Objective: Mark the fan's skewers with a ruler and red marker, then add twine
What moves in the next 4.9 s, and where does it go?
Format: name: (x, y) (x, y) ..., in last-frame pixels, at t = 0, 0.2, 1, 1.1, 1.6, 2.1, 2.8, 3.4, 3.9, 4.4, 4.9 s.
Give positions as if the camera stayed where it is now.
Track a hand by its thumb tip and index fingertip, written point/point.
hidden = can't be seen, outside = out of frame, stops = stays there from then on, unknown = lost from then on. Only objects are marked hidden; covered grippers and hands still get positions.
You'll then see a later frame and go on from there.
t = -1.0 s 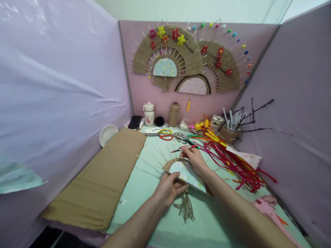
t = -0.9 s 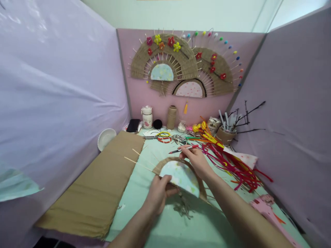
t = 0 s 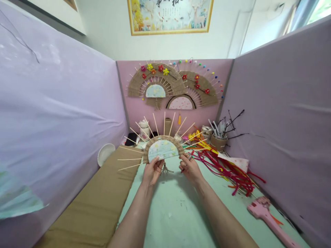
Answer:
semicircular fan with bare skewers and tassel: (163, 148) (167, 150) (157, 149) (157, 149) (156, 147) (162, 165) (169, 191) (166, 187) (163, 184) (164, 181) (162, 181)
red marker: (187, 158) (189, 162) (190, 160) (185, 160) (182, 161) (205, 159) (185, 124) hidden hidden hidden hidden
left hand: (158, 157)/(156, 152) (162, 158)/(159, 153) (155, 155)/(154, 152) (155, 155)/(154, 152) (154, 153)/(154, 150) (160, 163)/(159, 164) (167, 185)/(166, 192) (164, 183)/(163, 188) (163, 183)/(163, 186) stops
right hand: (181, 154)/(183, 156) (183, 155)/(187, 160) (184, 160)/(184, 159) (183, 163)/(183, 160) (182, 165)/(183, 163) (201, 155)/(201, 155) (185, 120)/(185, 120) (190, 140)/(190, 138) outside (264, 219)/(275, 219) (253, 203)/(253, 195)

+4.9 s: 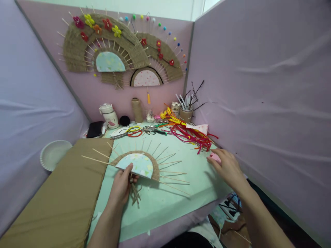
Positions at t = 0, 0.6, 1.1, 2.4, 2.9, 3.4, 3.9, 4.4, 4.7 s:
semicircular fan with bare skewers and tassel: (136, 164) (144, 163) (147, 166) stops
spool of jute twine: (137, 110) (137, 110) (137, 110) (135, 110) (139, 81) (150, 52) (118, 83) (134, 110) (123, 80)
loose length of jute twine: hidden hidden hidden hidden hidden hidden (119, 151) (84, 184) (118, 166)
left hand: (135, 163)/(135, 168) (138, 166)/(138, 168) (136, 174)/(136, 171) (138, 184)/(142, 176) (134, 179)/(136, 173) (127, 173)/(125, 169) (123, 162)/(104, 144) (61, 176)/(68, 182) (119, 173)/(117, 168)
right hand: (209, 156)/(210, 150) (171, 144)/(169, 142) (160, 125)/(161, 126) (134, 102)/(136, 100) (145, 80)/(147, 77) (159, 53)/(166, 48) (158, 63)/(165, 60) (144, 95)/(147, 88) (146, 69)/(150, 66)

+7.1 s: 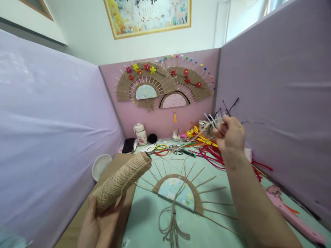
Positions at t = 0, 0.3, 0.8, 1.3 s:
spool of jute twine: (122, 181) (120, 179) (144, 183) (131, 182)
loose length of jute twine: (191, 145) (189, 167) stops
left hand: (97, 194)/(104, 182) (87, 193)/(97, 179) (107, 189)/(114, 176) (97, 193)/(107, 180)
right hand: (222, 116)/(230, 127) (192, 134)/(195, 129) (155, 176)/(160, 179) (198, 123)/(203, 131)

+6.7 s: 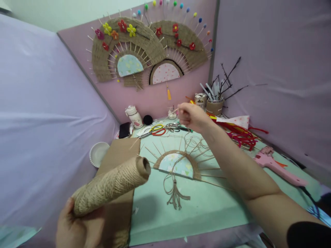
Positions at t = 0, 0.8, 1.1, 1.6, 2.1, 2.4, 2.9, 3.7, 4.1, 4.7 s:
spool of jute twine: (111, 186) (142, 127) (161, 128) (156, 100) (159, 110) stops
loose length of jute twine: (195, 143) (213, 142) (204, 149) (195, 153) (179, 148) (183, 147) (186, 151) (211, 150) (215, 146) (209, 141)
left hand: (79, 192)/(87, 183) (128, 142)/(133, 139) (145, 140)/(150, 138) (153, 154)/(152, 154) (162, 162)/(162, 163) (161, 161)/(161, 162) (153, 159)/(151, 159) (168, 159)/(167, 157) (170, 132)/(171, 132) (146, 100)/(148, 99)
right hand: (179, 107)/(187, 113) (203, 95)/(206, 95) (170, 121)/(168, 110) (153, 94)/(155, 88) (155, 104)/(157, 98) (155, 103)/(158, 95) (184, 146)/(182, 143) (187, 150)/(186, 153) (191, 147)/(191, 150) (238, 123)/(237, 126)

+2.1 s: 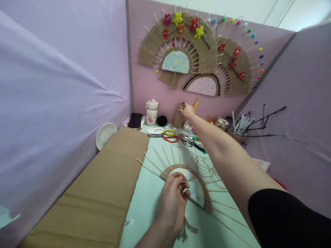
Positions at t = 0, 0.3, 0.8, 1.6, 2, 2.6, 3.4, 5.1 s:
loose length of jute twine: (206, 169) (211, 170) (212, 175) (241, 186) (242, 182) (241, 174) (230, 175) (239, 180)
left hand: (183, 176)/(180, 176) (182, 175)/(179, 175) (173, 169)/(171, 167) (185, 174)/(186, 172) (189, 144)/(190, 145) (184, 102)/(186, 103) (214, 168)/(209, 155) unknown
right hand: (179, 109)/(183, 104) (181, 108)/(186, 101) (205, 166)/(202, 163) (204, 172)/(202, 175) (211, 171)/(210, 174) (275, 169)/(269, 171) outside (264, 175)/(258, 170)

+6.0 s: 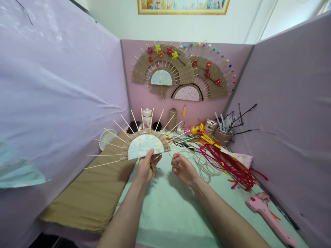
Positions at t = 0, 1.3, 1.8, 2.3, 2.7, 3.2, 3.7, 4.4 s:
semicircular fan with bare skewers and tassel: (145, 145) (159, 138) (147, 143) (149, 145) (151, 144) (151, 144) (149, 144) (147, 145)
loose length of jute twine: (203, 165) (209, 168) (205, 166) (206, 166) (206, 167) (207, 168) (206, 169) (194, 177)
left hand: (154, 148)/(153, 148) (179, 140)/(185, 142) (169, 143)/(171, 142) (171, 146)/(177, 145) (173, 146)/(180, 147) (174, 147)/(181, 148) (173, 147)/(178, 147) (171, 146)/(171, 139)
right hand: (174, 158)/(176, 156) (187, 151)/(184, 158) (179, 161)/(177, 160) (182, 158)/(176, 169) (183, 157)/(175, 169) (185, 157)/(176, 167) (178, 164)/(177, 169) (229, 194)/(227, 187)

